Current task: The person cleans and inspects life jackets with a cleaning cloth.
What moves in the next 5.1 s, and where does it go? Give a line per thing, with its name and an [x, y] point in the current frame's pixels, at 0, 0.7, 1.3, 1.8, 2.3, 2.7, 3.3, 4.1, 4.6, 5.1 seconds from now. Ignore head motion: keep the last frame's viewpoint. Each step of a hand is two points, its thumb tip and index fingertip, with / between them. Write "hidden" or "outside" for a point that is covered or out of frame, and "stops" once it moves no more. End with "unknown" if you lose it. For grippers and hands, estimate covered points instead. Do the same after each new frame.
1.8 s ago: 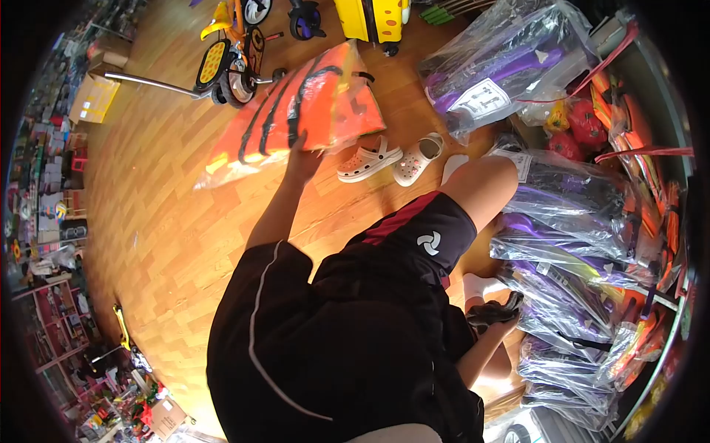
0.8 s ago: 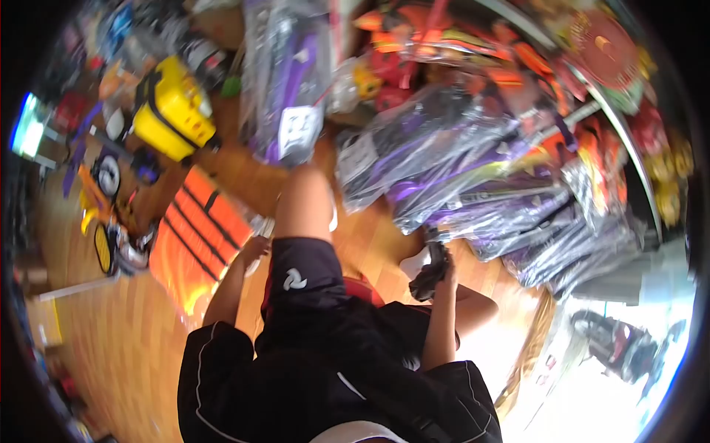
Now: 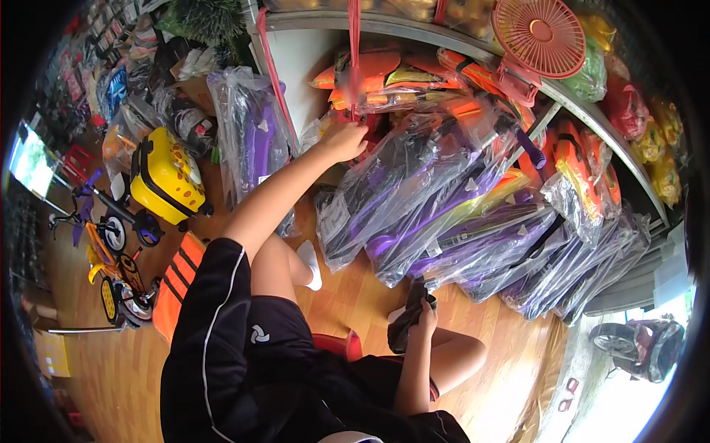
large orange and yellow life jacket in plastic: [394, 75] [391, 81] [392, 90] [391, 90] [386, 101] [388, 116] [303, 250] [297, 231] [296, 244] [290, 267]
dark grey cleaning cloth: [408, 316] [400, 288] [394, 288] [386, 286] [385, 285] [388, 285] [375, 304] [340, 313] [317, 318] [340, 345]
left hand: [366, 143]/[360, 136] [377, 80]/[386, 91] [343, 110]/[349, 136] [333, 77]/[333, 86] [342, 91]/[357, 97] [339, 130]/[352, 127] [197, 271]/[207, 272] [190, 279]/[211, 269] [208, 285]/[221, 279] [210, 293]/[219, 290]
right hand: [424, 298]/[424, 294] [414, 281]/[412, 278] [404, 281]/[402, 279] [394, 279]/[394, 276] [389, 282]/[390, 278] [391, 281]/[391, 277] [386, 266]/[364, 263] [332, 284]/[338, 268] [316, 298]/[330, 283] [331, 323]/[335, 320]

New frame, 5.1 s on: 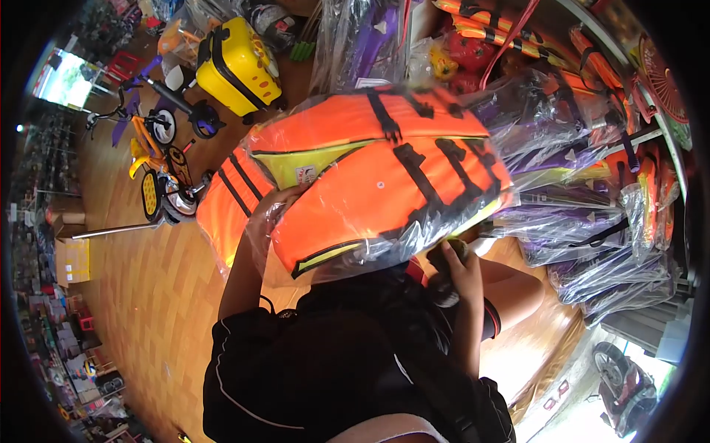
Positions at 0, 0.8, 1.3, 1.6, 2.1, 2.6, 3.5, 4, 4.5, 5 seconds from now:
large orange and yellow life jacket in plastic: [377, 177] [376, 165] [367, 169] [372, 170] [413, 173] [412, 172] [408, 172] [401, 167] [396, 164] [397, 170]
dark grey cleaning cloth: [444, 271] [366, 197] [373, 204] [379, 205] [390, 207] stops
left hand: [298, 189]/[308, 186] [295, 196]/[295, 186] [321, 225]/[310, 213] [275, 214]/[282, 204] [422, 210]/[434, 197] [428, 204]/[443, 180] [339, 201]/[364, 127] [234, 291]/[202, 202] [224, 376]/[144, 347] [255, 424]/[187, 432]
right hand: [444, 246]/[443, 244] [363, 215]/[365, 185] [365, 224]/[376, 188] [372, 224]/[385, 187] [380, 231]/[393, 191] [384, 234]/[397, 194] stops

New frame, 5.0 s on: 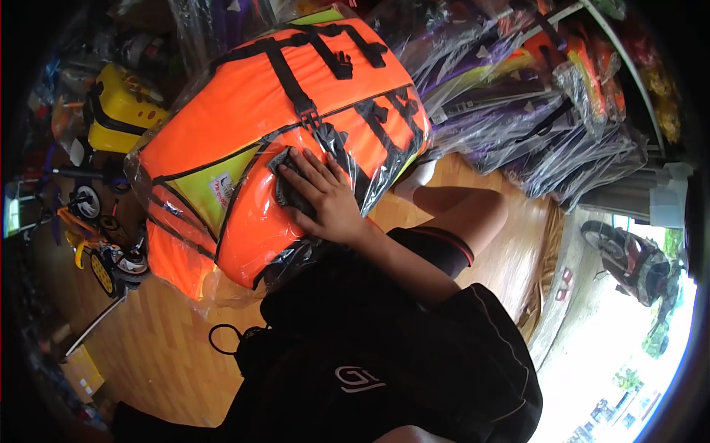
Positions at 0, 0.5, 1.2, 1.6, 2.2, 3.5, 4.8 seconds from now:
large orange and yellow life jacket in plastic: [280, 142] [264, 151] [257, 155] [256, 157] [243, 166] [270, 153] [271, 148]
dark grey cleaning cloth: [292, 183] [290, 188] [289, 187] [289, 188] [290, 188] [335, 142] [386, 85]
right hand: [295, 214]/[288, 171] [295, 210]/[286, 169] [291, 209]/[284, 170] [291, 209]/[285, 170] [289, 208]/[284, 169] [350, 161]/[329, 139] [390, 85]/[392, 64]

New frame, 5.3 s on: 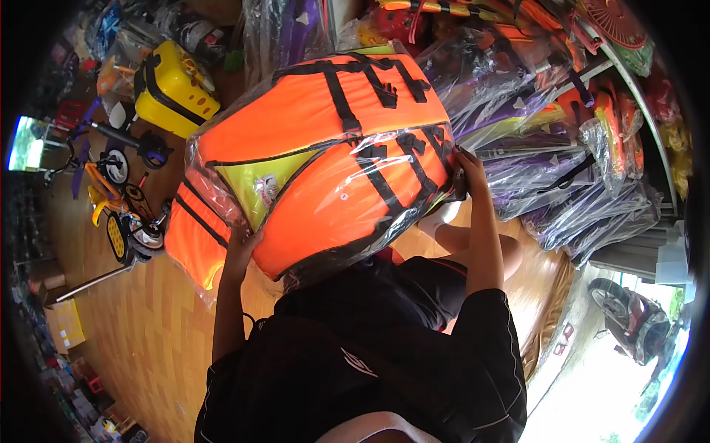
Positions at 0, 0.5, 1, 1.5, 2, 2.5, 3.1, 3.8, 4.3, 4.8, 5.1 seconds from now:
large orange and yellow life jacket in plastic: [327, 155] [324, 158] [325, 157] [307, 166] [296, 175] [317, 177] [316, 173] [326, 173] [341, 173] stops
dark grey cleaning cloth: [458, 177] [453, 179] [453, 180] [467, 144] [342, 126] [383, 105] [368, 117] [382, 142] [391, 159] [392, 87] [398, 88]
left hand: [261, 231]/[245, 207] [213, 136]/[218, 140] [228, 149]/[237, 152] [232, 184]/[226, 175] [248, 195]/[243, 182] [255, 206]/[256, 197] [252, 210]/[252, 202] [301, 109]/[272, 75] [310, 123]/[287, 108] [316, 124]/[286, 112] [316, 124]/[293, 110]
right hand: [457, 151]/[455, 148] [451, 157]/[450, 149] [452, 160]/[451, 154] [491, 129]/[493, 121] [282, 113]/[279, 84] [358, 92]/[362, 79] [345, 119]/[340, 105] [345, 147]/[340, 130] [398, 154]/[395, 149] [373, 84]/[375, 71] [392, 84]/[391, 77]

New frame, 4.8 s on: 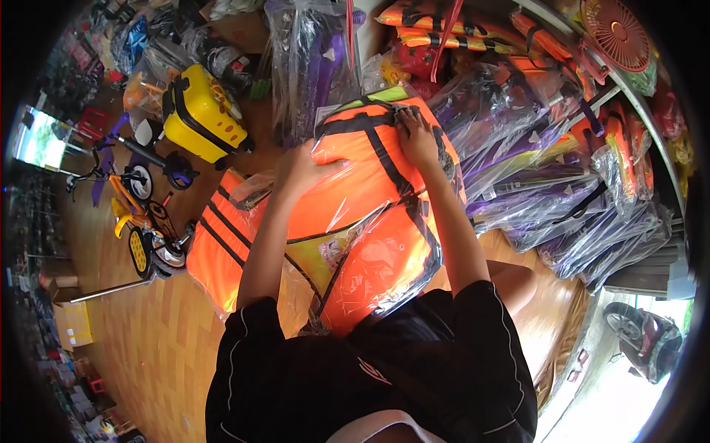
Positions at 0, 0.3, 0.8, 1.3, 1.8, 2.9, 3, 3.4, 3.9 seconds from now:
large orange and yellow life jacket in plastic: [361, 208] [363, 210] [362, 210] [360, 203] [352, 207] [330, 197] [326, 186] [235, 173] [338, 224]
dark grey cleaning cloth: [416, 127] [421, 128] [448, 139] [384, 130] [408, 116] [438, 260] [442, 258] [437, 259] hidden
left hand: [347, 165]/[318, 151] [347, 165]/[324, 149] [340, 167]/[314, 151] [335, 170]/[306, 151] [334, 163]/[312, 149] [293, 146]/[280, 148] [286, 128]/[271, 130] [241, 48]/[155, 79] [340, 296]/[346, 288]
right hand: [398, 125]/[400, 111] [416, 124]/[415, 116] [455, 130]/[454, 123] [343, 124]/[327, 113] [406, 113]/[397, 105] [441, 242]/[436, 236] [438, 242]/[435, 237] [432, 246]/[429, 240] [442, 243]/[442, 233]

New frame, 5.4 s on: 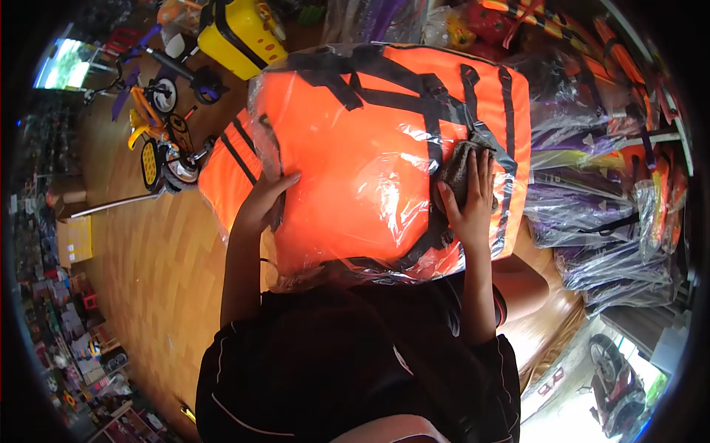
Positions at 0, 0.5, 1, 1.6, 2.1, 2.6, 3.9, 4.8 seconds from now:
large orange and yellow life jacket in plastic: [388, 164] [379, 161] [386, 161] [388, 160] [396, 154] [387, 154] [402, 165] [406, 166]
dark grey cleaning cloth: [463, 172] [461, 179] [352, 169] [524, 193] [314, 127] [521, 157] [313, 137] [371, 145]
left hand: [294, 173]/[290, 153] [294, 166]/[297, 169] [295, 159]/[292, 158] [298, 158]/[297, 156] [298, 174]/[294, 159] [304, 180]/[301, 189] [308, 183]/[307, 183] [347, 119]/[323, 91]
right hand: [445, 184]/[474, 153] [451, 185]/[466, 160] [354, 196]/[342, 165] [530, 192]/[535, 178] [328, 155]/[308, 126] [528, 149]/[528, 137] [299, 159]/[316, 144] [350, 132]/[362, 122]

